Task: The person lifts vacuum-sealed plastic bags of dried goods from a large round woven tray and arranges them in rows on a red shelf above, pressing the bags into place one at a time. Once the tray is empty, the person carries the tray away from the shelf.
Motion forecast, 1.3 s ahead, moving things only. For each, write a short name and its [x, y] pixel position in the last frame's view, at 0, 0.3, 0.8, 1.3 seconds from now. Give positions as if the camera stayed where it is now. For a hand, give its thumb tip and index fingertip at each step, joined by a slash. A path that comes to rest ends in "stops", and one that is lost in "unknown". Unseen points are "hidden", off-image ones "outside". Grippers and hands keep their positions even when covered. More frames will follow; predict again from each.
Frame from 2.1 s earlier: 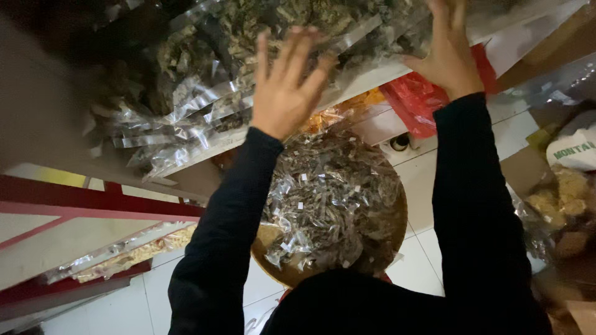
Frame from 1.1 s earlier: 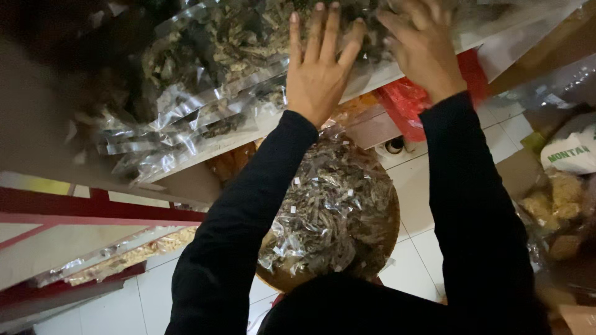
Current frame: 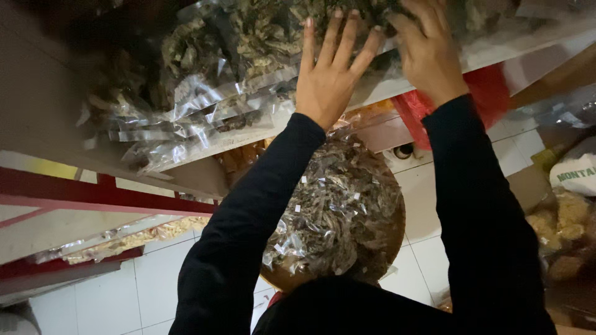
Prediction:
left hand: [341, 59]/[376, 28] [331, 60]/[378, 32] [287, 220]/[272, 204] [297, 252]/[285, 228]
right hand: [404, 39]/[399, 25] [404, 56]/[424, 20] [369, 202]/[384, 185] [342, 249]/[352, 230]

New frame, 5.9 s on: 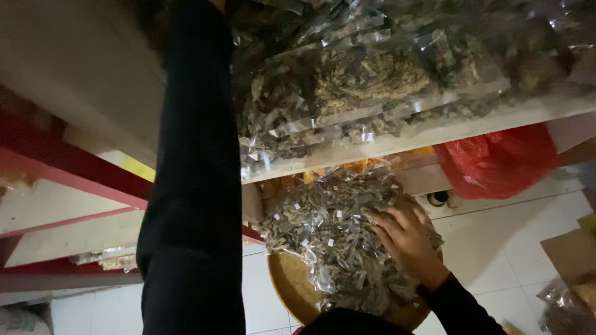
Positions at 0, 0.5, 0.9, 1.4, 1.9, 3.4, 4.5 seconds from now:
clear bag of dried greens: hidden hidden hidden hidden hidden [215, 72] [203, 114]
right hand: [377, 231]/[373, 217] [384, 240]/[382, 229] [386, 243]/[385, 235] [394, 260]/[404, 248] [402, 258]/[412, 248] [264, 101]/[270, 74] [377, 186]/[386, 169]

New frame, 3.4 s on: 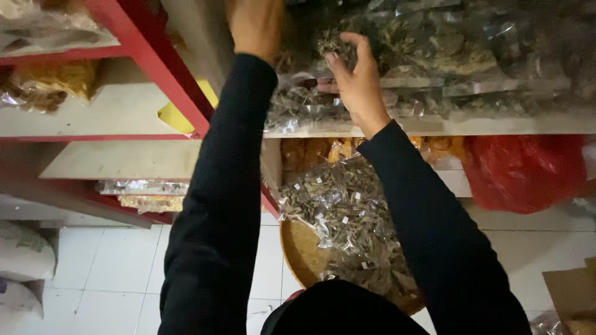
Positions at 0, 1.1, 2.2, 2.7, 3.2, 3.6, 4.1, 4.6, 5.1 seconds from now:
clear bag of dried greens: [284, 23] [277, 53] [276, 34] stops
clear bag of dried greens: hidden hidden hidden [350, 217] [346, 127] [342, 33] [338, 34] [351, 40] [351, 40]
clear bag of pale dried greens: hidden hidden hidden [473, 166] [487, 35] [436, 44] [413, 35] [426, 35] [426, 35]
left hand: [264, 2]/[264, 0] [279, 89]/[276, 43] [335, 268]/[335, 262] [316, 202]/[316, 199] unknown
right hand: [330, 55]/[341, 31] [410, 168]/[423, 153] [390, 266]/[402, 257] [486, 175]/[502, 144] [508, 33]/[521, 18] [452, 38]/[456, 18] [431, 20]/[437, 3] [509, 106]/[514, 98] [385, 265]/[394, 261]

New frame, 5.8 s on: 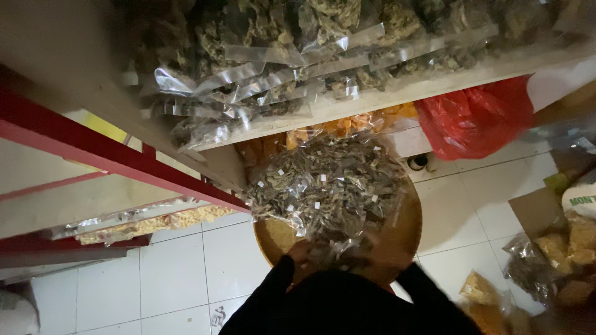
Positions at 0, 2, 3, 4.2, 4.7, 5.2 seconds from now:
clear bag of dried greens: [340, 249] [483, 59] [446, 2] stops
clear bag of dried greens: hidden hidden hidden [344, 225] [449, 197] outside
left hand: [318, 241]/[317, 237] [309, 192]/[315, 181] [323, 239]/[324, 237] [309, 215]/[314, 223] [312, 224]/[324, 222] [312, 244]/[312, 243]
right hand: [354, 250]/[355, 243] [523, 113]/[531, 77] [415, 160]/[417, 160] [364, 226]/[362, 228] [472, 216]/[469, 205] [581, 15]/outside

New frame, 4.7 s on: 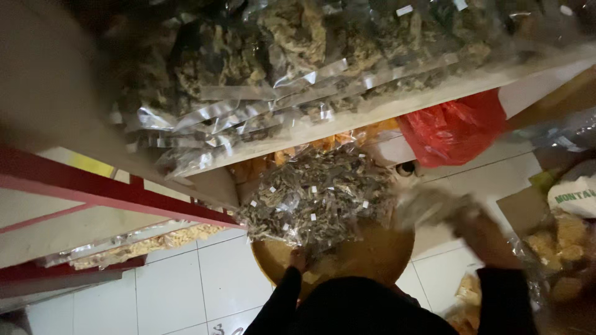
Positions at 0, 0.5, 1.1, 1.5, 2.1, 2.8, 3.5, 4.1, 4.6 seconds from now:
clear bag of dried greens: [428, 207] [541, 19] [533, 12] stops
clear bag of dried greens: hidden [317, 262] [313, 245] [346, 231] outside hidden hidden hidden hidden
clear bag of dried greens: hidden hidden hidden hidden [320, 231] [338, 219] outside [578, 11] hidden
left hand: [303, 236]/[315, 234] [304, 256]/[304, 256] [300, 258]/[299, 260] [319, 236]/[319, 235] [314, 248]/[317, 248] [322, 232]/[318, 234] [323, 204]/[324, 199] [304, 245]/[305, 244] [294, 242]/[300, 240]
right hand: [454, 222]/[451, 212] [534, 33]/[560, 25] [406, 172]/[405, 162] [366, 238]/[369, 225] outside [585, 80]/outside [589, 133]/outside [574, 21]/outside [413, 192]/[423, 184]

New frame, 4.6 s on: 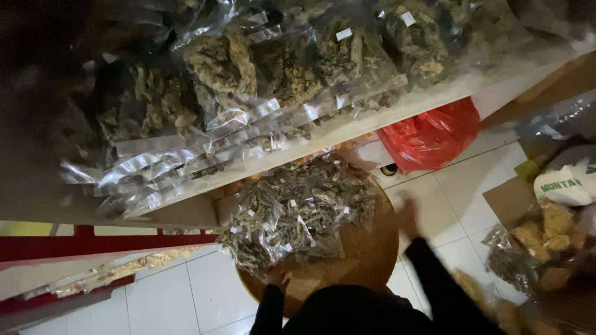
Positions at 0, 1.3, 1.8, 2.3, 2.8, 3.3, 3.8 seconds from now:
clear bag of dried greens: hidden [431, 178] [423, 28] [420, 46] stops
clear bag of dried greens: hidden [285, 257] [302, 226] [341, 213] [325, 59] [297, 61] [297, 61]
left hand: [276, 256]/[283, 252] [270, 261]/[272, 260] [268, 228]/[269, 228] [307, 205]/[309, 202] [285, 239]/[267, 234] [254, 246]/[237, 259] [267, 243]/[269, 249]
right hand: [390, 200]/[401, 191] [455, 202]/[448, 196] [406, 42]/[464, 5] [379, 227]/[368, 197] [318, 65]/[339, 39] [389, 135]/[400, 125] [356, 193]/[364, 187]

